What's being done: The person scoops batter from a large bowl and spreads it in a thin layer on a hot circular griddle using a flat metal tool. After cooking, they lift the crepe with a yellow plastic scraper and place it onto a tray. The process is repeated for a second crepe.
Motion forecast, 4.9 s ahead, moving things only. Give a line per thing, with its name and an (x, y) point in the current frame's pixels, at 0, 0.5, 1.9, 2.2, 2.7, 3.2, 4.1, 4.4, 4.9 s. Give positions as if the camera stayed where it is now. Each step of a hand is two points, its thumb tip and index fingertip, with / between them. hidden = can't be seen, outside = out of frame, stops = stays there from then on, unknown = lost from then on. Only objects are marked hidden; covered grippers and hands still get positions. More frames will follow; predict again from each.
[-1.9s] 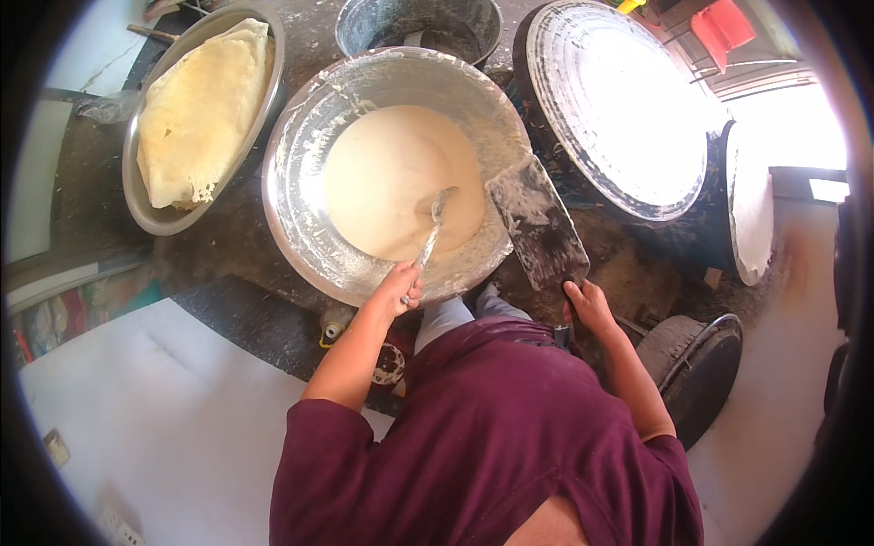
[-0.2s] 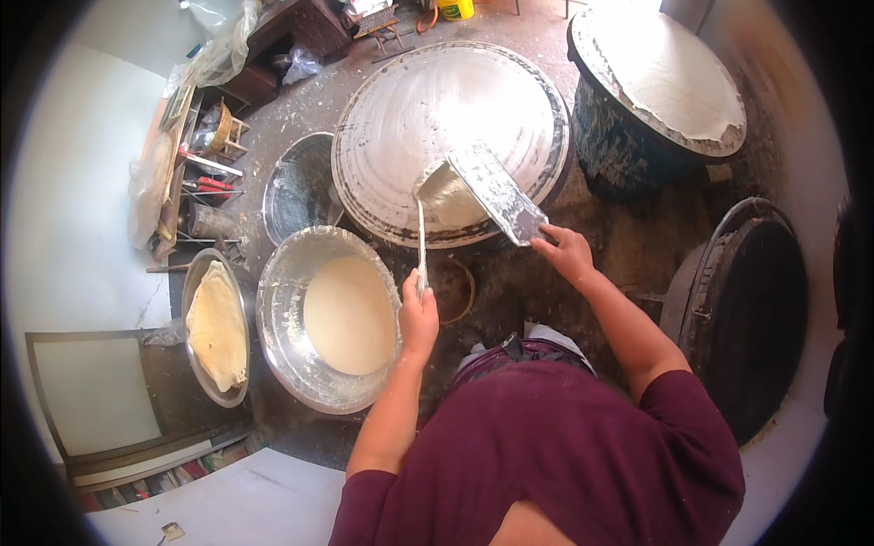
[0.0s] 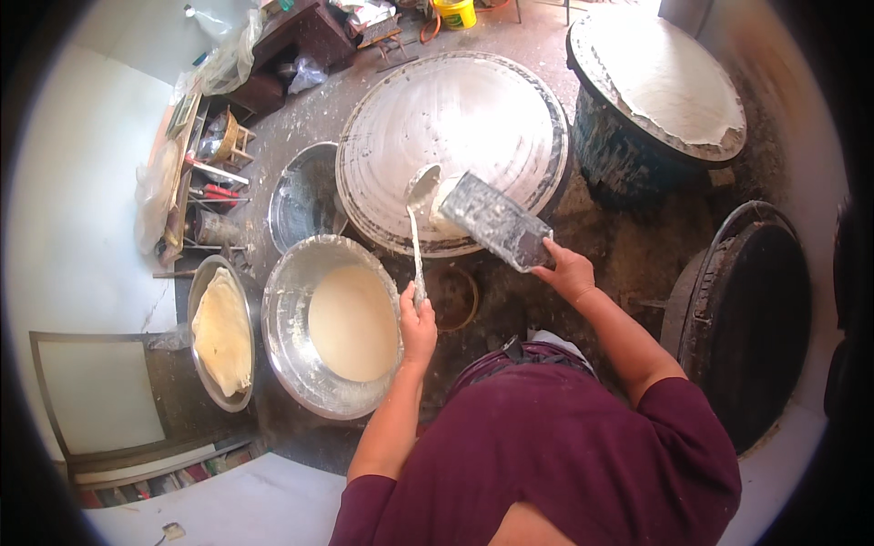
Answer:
long-handled metal ladle: (415, 232) (377, 282) (369, 362) (370, 362) (359, 331) stops
flat metal spreader blade: (497, 222) (522, 235) (472, 230) (515, 187) (451, 219) (445, 223) (506, 146) (470, 178) (547, 127)
left hand: (427, 303)/(414, 285) (384, 328)/(387, 319) (376, 394)/(370, 384) (375, 395)/(370, 387) (344, 339)/(346, 339) (345, 339)/(347, 338) (349, 341)/(350, 337) (347, 337)/(349, 335) (350, 343)/(350, 341)
right hand: (537, 271)/(548, 237) (539, 286)/(554, 266) (504, 270)/(512, 254) (550, 237)/(570, 202) (509, 254)/(514, 208) (491, 253)/(498, 225) (545, 193)/(556, 157) (504, 208)/(513, 202) (559, 165)/(569, 170)

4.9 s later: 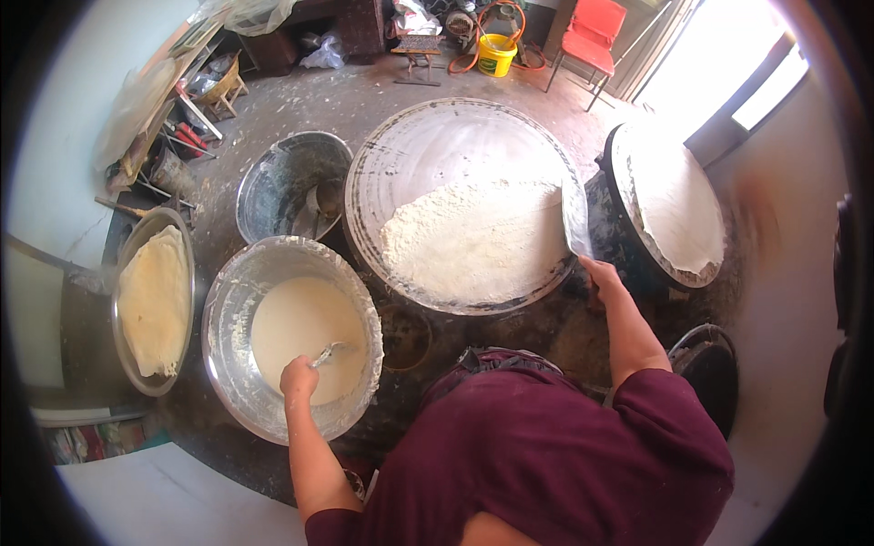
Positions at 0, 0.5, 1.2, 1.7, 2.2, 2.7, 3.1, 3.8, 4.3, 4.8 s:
flat metal spreader blade: (575, 220) (533, 199) (562, 197) (428, 210) (443, 207) (570, 188) (429, 187) (437, 170) (426, 189) (544, 153)
right hand: (575, 257)/(578, 263) (554, 251)/(570, 226) (571, 239)/(590, 225) (481, 241)/(485, 204) (482, 242)/(487, 238) (573, 216)/(585, 222) (480, 217)/(487, 185) (483, 202)/(490, 171) (474, 208)/(477, 196) (552, 186)/(558, 198)

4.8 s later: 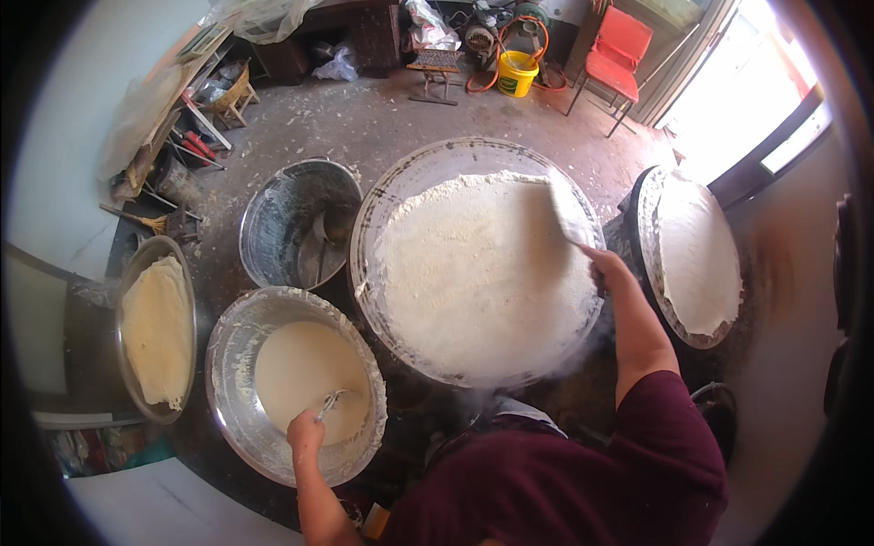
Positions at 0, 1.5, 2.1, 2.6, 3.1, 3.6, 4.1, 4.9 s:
long-handled metal ladle: (329, 404) (331, 403) (331, 404) (332, 401) (331, 405) (334, 414) (351, 434) (356, 444)
flat metal spreader blade: (568, 210) (488, 201) (547, 184) (515, 171) (597, 187) (338, 302) (387, 409) (378, 410)
left hand: (317, 421)/(315, 418) (321, 423)/(319, 420) (322, 428)/(319, 423) (320, 426)/(318, 420) (321, 427)/(319, 422) (334, 437)/(331, 433) (379, 471)/(367, 462) (425, 454)/(426, 453)
right hand: (573, 248)/(578, 260) (524, 234)/(526, 236) (555, 221)/(565, 229) (536, 206)/(550, 198) (603, 214)/(616, 208) (391, 309)/(391, 287) (400, 411)/(406, 424) (466, 440)/(473, 438)

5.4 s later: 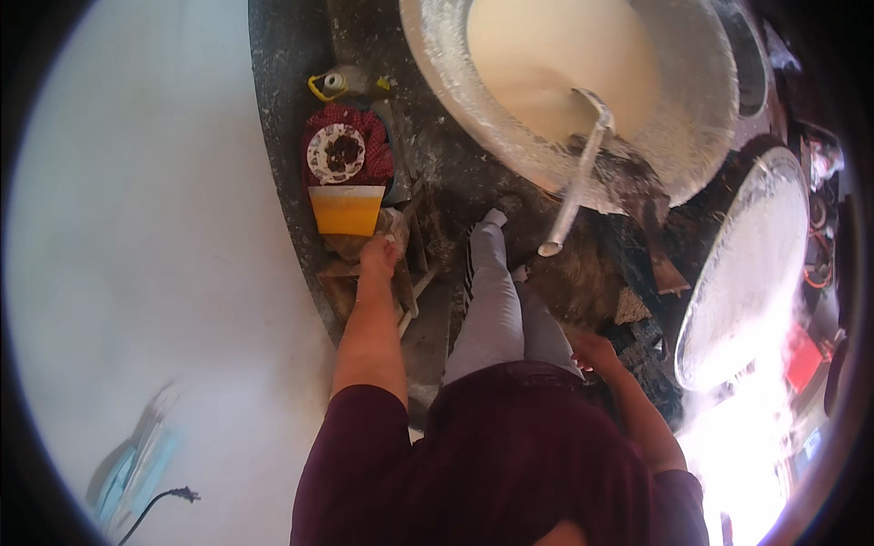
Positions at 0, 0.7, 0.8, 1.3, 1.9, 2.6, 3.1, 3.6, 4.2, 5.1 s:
yellow plastic scraper: (345, 210) (341, 202) (340, 201) (507, 277) (622, 373) (776, 261) (760, 222) (727, 358) (667, 445) (693, 424)
left hand: (380, 232)/(382, 233) (349, 211)/(356, 215) (349, 209)/(356, 213) (489, 300)/(493, 299) (556, 352)/(550, 343) (485, 283)/(483, 269) (460, 261)/(459, 254) (481, 246)/(482, 237) (584, 356)/(585, 337) (543, 309)/(539, 299)
right hand: (579, 343)/(573, 344) (568, 331)/(566, 328) (569, 332)/(567, 329) (523, 329)/(531, 298) (599, 369)/(623, 340) (768, 272)/(760, 270) (744, 234)/(746, 235) (690, 353)/(695, 338) (651, 426)/(655, 420) (662, 405)/(683, 396)

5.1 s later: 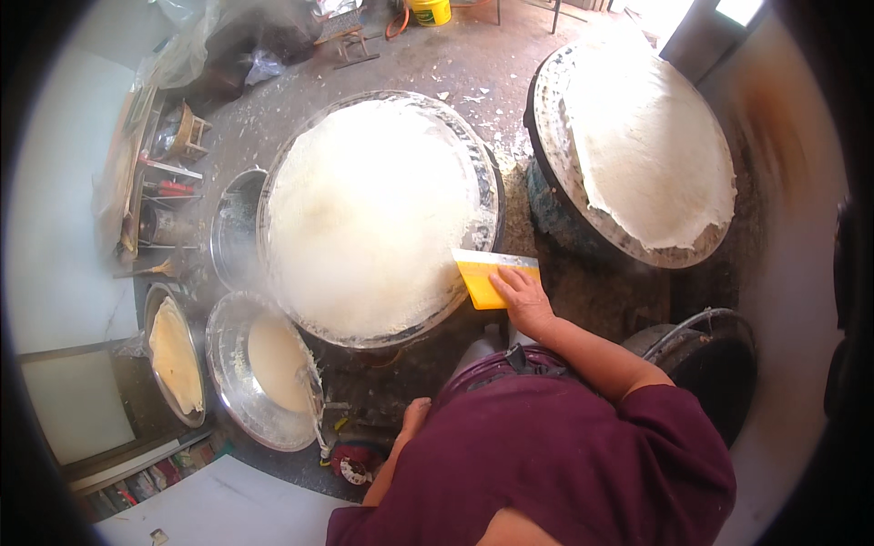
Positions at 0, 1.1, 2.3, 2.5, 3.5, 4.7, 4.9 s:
yellow plastic scraper: (494, 278) (510, 269) (670, 257) (704, 215) (709, 211) (529, 405) (506, 413)
large thin cooked crepe: (647, 142) (647, 142) (691, 125) (690, 61) (648, 47) (255, 318) (202, 328)
left hand: (430, 404)/(430, 401) (452, 347)/(452, 339) (673, 125)/(676, 125) (696, 25)/(694, 21) outside (91, 338)/(96, 321) (91, 358)/(94, 345)
right hand: (514, 293)/(495, 270) (533, 283)/(528, 266) (671, 276)/(670, 255) (707, 228)/(706, 219) (718, 233)/(714, 219) (538, 418)/(542, 411) (508, 421)/(507, 415)

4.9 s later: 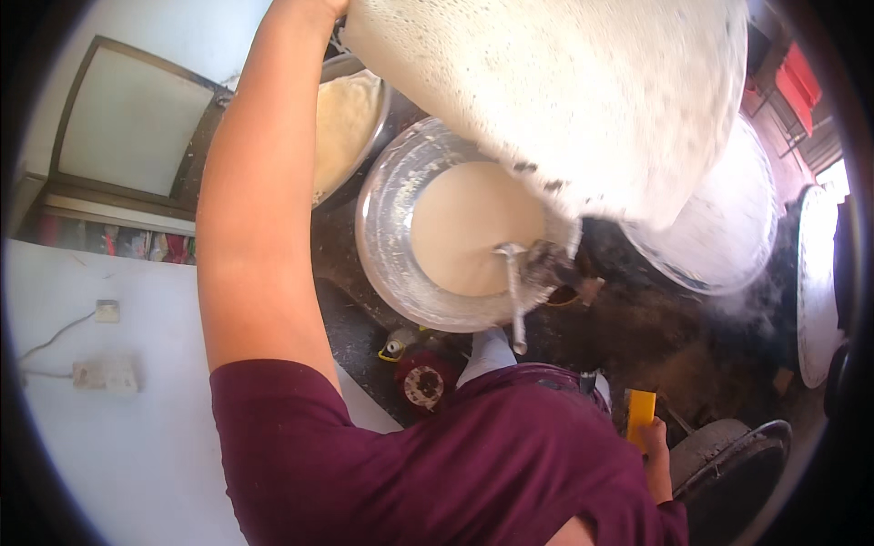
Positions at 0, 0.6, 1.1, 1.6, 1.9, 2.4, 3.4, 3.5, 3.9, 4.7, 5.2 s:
long-handled metal ladle: (515, 291) (515, 291) (515, 291) (515, 291) (515, 291) (495, 275) (464, 259) (459, 260) (420, 224) (391, 271) (383, 270)
flat metal spreader blade: (549, 268) (549, 268) (549, 268) (549, 268) (549, 268) (549, 268) (530, 282) (545, 298) (577, 290) (570, 274) (553, 276)
yellow plastic scraper: (640, 419) (604, 403) (600, 408) (594, 394) (589, 345) (543, 333) hidden hidden hidden hidden hidden
large thin cooked crepe: (560, 96) (301, 117) (325, 137) stops
left hand: outside (291, 163)/(297, 157) (310, 184)/(319, 182) (325, 210)/(330, 207) (457, 309)/(465, 318) (491, 312)/(487, 316) (443, 291)/(444, 274) (437, 291)/(439, 277) (415, 258)/(411, 247) (399, 301)/(397, 305) (385, 293)/(389, 296)
right hand: (638, 427)/(638, 422) (599, 423)/(606, 418) (594, 431)/(603, 425) (598, 397)/(608, 389) (592, 346)/(595, 343) (551, 343)/(554, 339) (538, 317)/(538, 324) (562, 340)/(563, 349) (593, 361)/(601, 371) (604, 353)/(604, 349) (581, 361)/(585, 349)

